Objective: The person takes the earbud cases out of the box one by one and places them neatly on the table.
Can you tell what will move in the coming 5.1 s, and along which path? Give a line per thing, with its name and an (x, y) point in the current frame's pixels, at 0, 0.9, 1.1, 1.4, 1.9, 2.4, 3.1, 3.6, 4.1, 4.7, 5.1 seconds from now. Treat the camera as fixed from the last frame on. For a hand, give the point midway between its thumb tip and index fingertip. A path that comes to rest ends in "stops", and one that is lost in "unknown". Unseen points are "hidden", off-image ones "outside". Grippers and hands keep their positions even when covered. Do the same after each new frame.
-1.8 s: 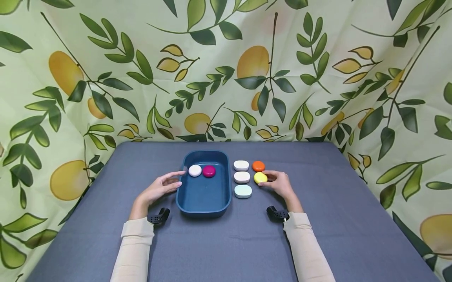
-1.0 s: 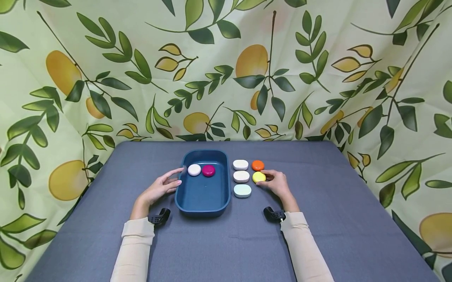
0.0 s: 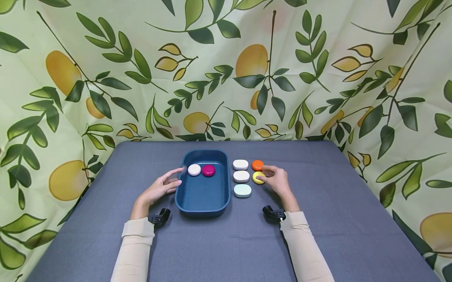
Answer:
magenta round earbud case: (208, 171) (208, 171) (208, 171) (208, 171) (208, 171) (207, 170) (206, 172) (203, 169) (203, 166) (216, 169) (232, 174)
right hand: (262, 173) (225, 163) (216, 161) (208, 159) (204, 164) (206, 170) (207, 172) (204, 169) (204, 166) (217, 170) (235, 176)

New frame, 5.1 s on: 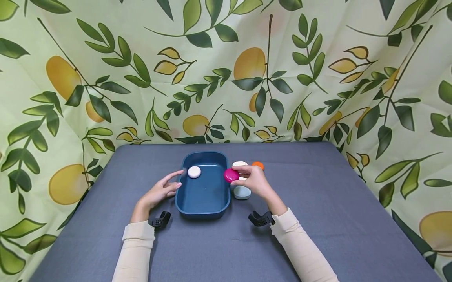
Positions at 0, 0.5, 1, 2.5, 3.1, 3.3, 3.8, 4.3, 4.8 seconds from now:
magenta round earbud case: (231, 175) (250, 184) (261, 192) stops
right hand: (234, 177) (254, 186) (264, 193) (255, 185) (225, 174) (215, 172) (193, 166) (193, 166) (193, 169)

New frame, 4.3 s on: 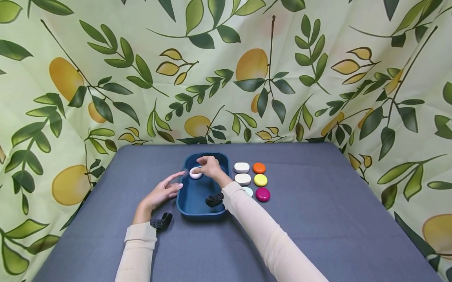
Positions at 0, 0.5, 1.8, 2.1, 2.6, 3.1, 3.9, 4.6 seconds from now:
pale pink round earbud case: (196, 173) (195, 173) (192, 169) (196, 168) (211, 166) (231, 166) (265, 162) (275, 168)
right hand: (195, 167) (195, 170) (192, 170) (196, 168) (212, 167) (233, 167) (270, 163) (280, 168)

